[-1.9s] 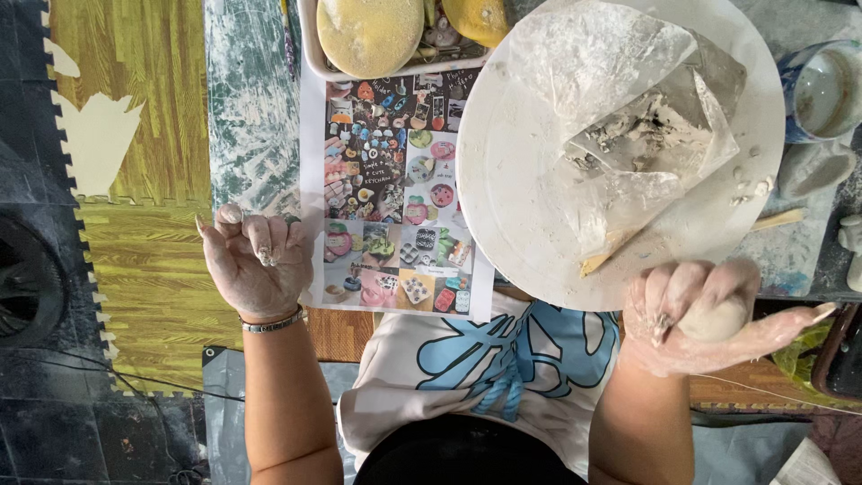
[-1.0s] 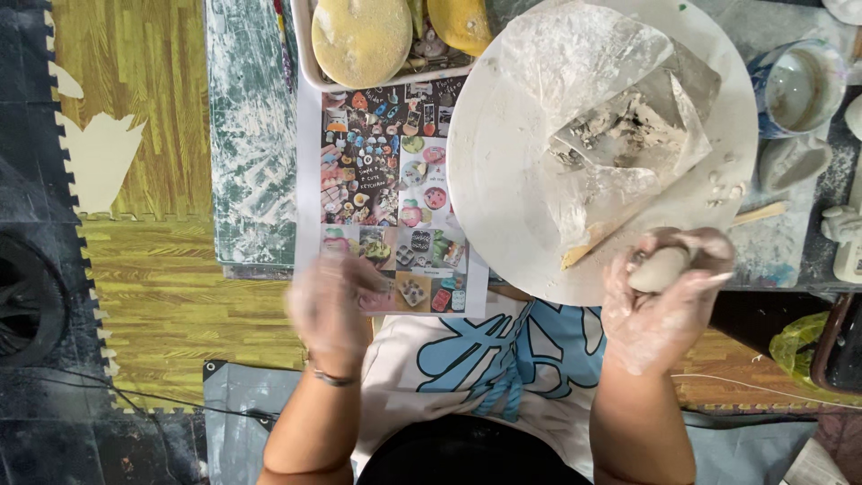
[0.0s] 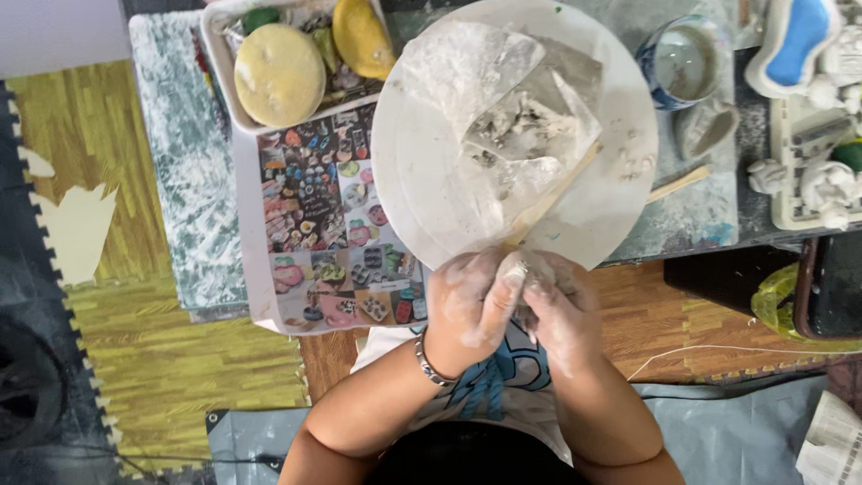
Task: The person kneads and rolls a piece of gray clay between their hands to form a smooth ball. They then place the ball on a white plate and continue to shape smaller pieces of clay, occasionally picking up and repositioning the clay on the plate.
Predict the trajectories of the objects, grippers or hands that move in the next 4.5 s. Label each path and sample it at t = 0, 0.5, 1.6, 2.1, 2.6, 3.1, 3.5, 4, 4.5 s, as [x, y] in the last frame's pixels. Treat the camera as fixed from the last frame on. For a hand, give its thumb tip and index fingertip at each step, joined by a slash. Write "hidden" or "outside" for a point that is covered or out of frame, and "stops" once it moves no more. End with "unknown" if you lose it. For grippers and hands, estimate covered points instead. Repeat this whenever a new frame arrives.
large gray clay lump: [529, 276] [525, 287] [514, 307] [508, 296] [517, 295] [509, 292] [516, 292] [530, 284] [519, 280]
left hand: [516, 277]/[513, 259] [527, 306]/[517, 284] [485, 280]/[499, 309] [503, 310]/[504, 300] [516, 307]/[520, 284] [519, 301]/[517, 275] [531, 306]/[514, 281] [549, 298]/[524, 266] [526, 281]/[505, 265]
right hand: [534, 282]/[511, 289] [533, 301]/[505, 312] [499, 307]/[513, 309] [511, 304]/[520, 292] [538, 305]/[525, 295] [548, 280]/[536, 308] [547, 261]/[536, 291] [556, 243]/[543, 276] [554, 241]/[550, 257]

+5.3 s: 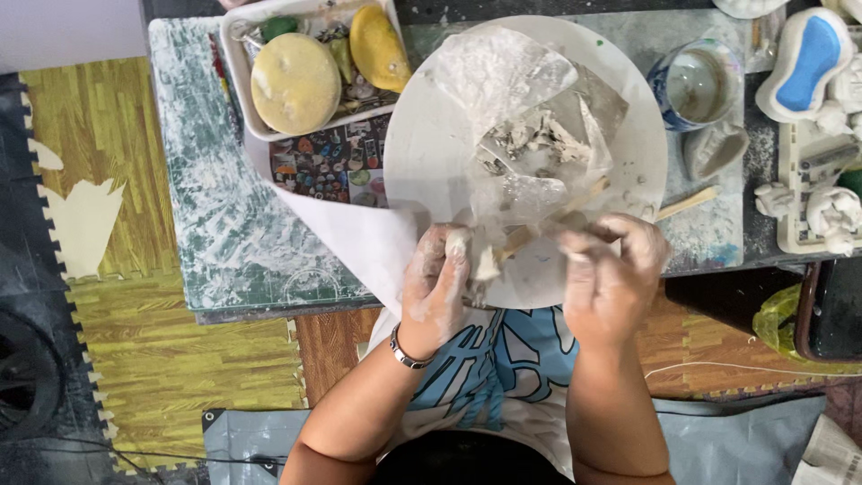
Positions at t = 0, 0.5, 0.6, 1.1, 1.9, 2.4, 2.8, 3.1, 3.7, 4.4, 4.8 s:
large gray clay lump: [470, 255] [498, 263] [506, 271] [499, 280] [474, 289] [447, 265] [466, 271] [503, 299] [493, 302] [500, 296] [507, 292]
small gray clay piece: [575, 242] [537, 233] stops
left hand: [461, 249]/[472, 240] [480, 263]/[494, 245] [490, 273]/[503, 251] [506, 284]/[508, 257] [477, 301]/[483, 297] [434, 276]/[452, 251] [467, 283]/[467, 277] [485, 311]/[489, 302] [473, 304]/[497, 283] [477, 299]/[497, 307] [501, 283]/[502, 299]
right hand: [572, 241]/[567, 240] [494, 285]/[516, 264] [492, 286]/[515, 270] [525, 276]/[505, 276] [515, 278]/[522, 283] [557, 235]/[576, 241] [545, 226]/[550, 226] [537, 232]/[551, 224] [483, 309]/[502, 302] [496, 296]/[522, 303] [494, 303]/[531, 279]

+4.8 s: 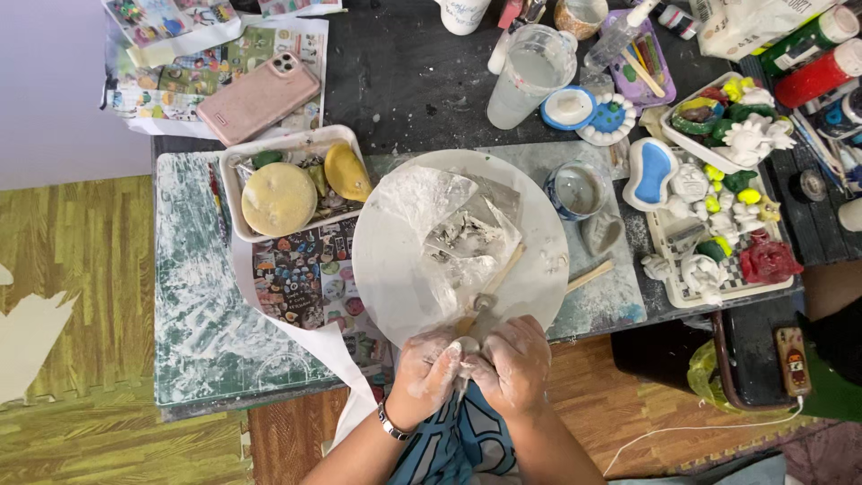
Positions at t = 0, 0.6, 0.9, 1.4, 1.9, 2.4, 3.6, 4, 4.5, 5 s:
large gray clay lump: [466, 352] [468, 352] [463, 354] [459, 363] [436, 330] [447, 351] [457, 347] [462, 353] [428, 327] [443, 322]
left hand: [460, 345]/[464, 362] [461, 333]/[478, 365] [465, 353]/[471, 357] [446, 343]/[454, 365] [414, 327]/[432, 320] [420, 358]/[445, 342] [448, 349]/[463, 347] [446, 335]/[456, 367] [399, 311]/[427, 317] [418, 319]/[446, 308]
right hand: [455, 360]/[484, 338] [477, 336]/[496, 349] [470, 342]/[477, 344] [534, 302]/[517, 314] [500, 297]/[501, 279] [435, 356]/[469, 328] [464, 352]/[471, 348] [449, 367]/[477, 374] [521, 316]/[542, 285] [496, 301]/[507, 281]

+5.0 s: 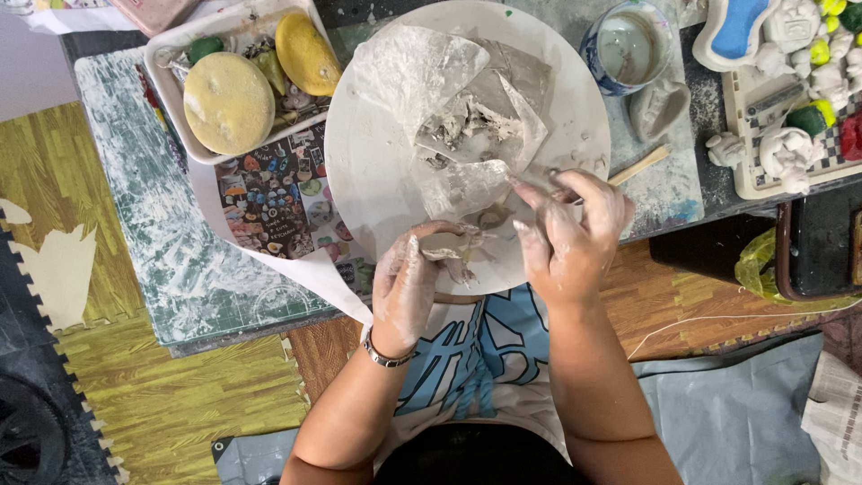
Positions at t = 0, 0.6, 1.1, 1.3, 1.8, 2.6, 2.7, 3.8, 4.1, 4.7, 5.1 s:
large gray clay lump: [444, 247] [534, 312] [620, 400] hidden hidden hidden hidden outside outside outside hidden
left hand: [413, 247]/[448, 228] [474, 324]/[478, 305] [395, 330]/[437, 308] outside/[483, 343] outside outside/[510, 380] [428, 413]/[515, 349] outside/[420, 447] outside/[436, 417] outside/[461, 476] outside/[489, 423]
right hand: [508, 219]/[522, 191] [527, 300]/[522, 280] [619, 362]/[586, 364] outside/[533, 474] outside/[551, 376] outside outside outside outside outside outside

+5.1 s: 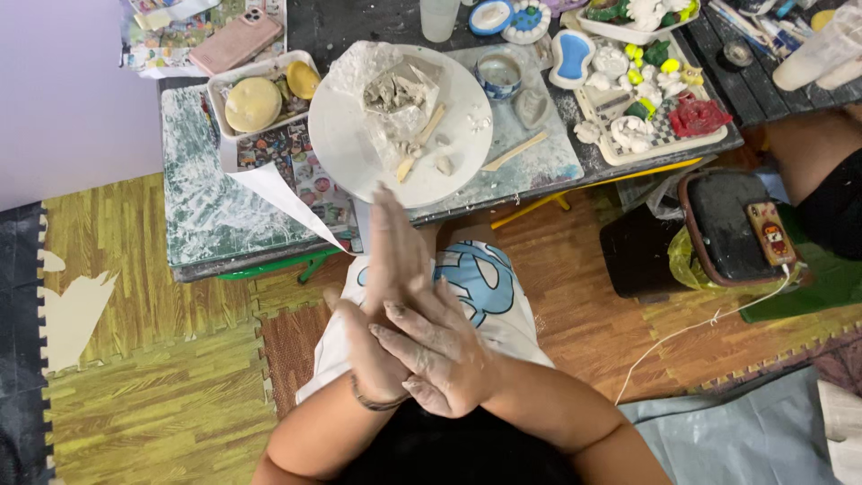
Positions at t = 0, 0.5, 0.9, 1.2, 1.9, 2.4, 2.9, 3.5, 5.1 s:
left hand: [356, 322]/[405, 242] [402, 261]/[427, 212] [377, 244]/[434, 214] [391, 247]/[437, 220] [380, 249]/[427, 215] [363, 249]/[419, 209] [400, 256]/[420, 206] [392, 295]/[394, 221] [451, 456]/[433, 252]
right hand: [414, 365]/[383, 294] [406, 301]/[398, 240] [399, 301]/[380, 248] [415, 296]/[402, 243] [395, 319]/[376, 262] [394, 313]/[380, 252] [406, 293]/[399, 216] [406, 312]/[399, 243] [506, 272]/[527, 173]

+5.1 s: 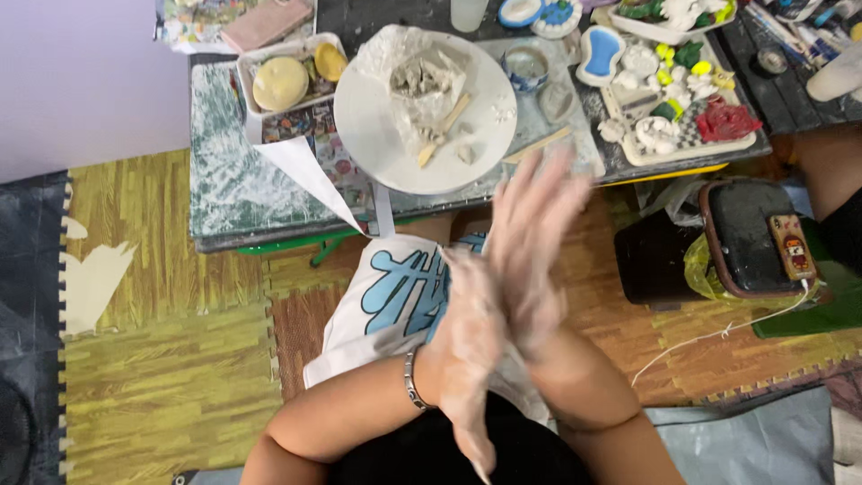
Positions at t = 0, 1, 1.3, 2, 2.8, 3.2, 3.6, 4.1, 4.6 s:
left hand: [465, 459]/[464, 249] [487, 375]/[456, 206] [466, 276]/[440, 190] [382, 236]/[414, 187] [392, 209]/[452, 187] [394, 216]/[454, 199] [379, 228]/[430, 210] [401, 228]/[450, 208] [417, 228]/[479, 211]
right hand: [537, 276]/[563, 177] [573, 267]/[587, 168] [478, 325]/[456, 214] [412, 271]/[407, 216] [390, 271]/[354, 237] [399, 246]/[399, 201] [386, 265]/[367, 217] [409, 281]/[385, 233] [428, 250]/[425, 192]

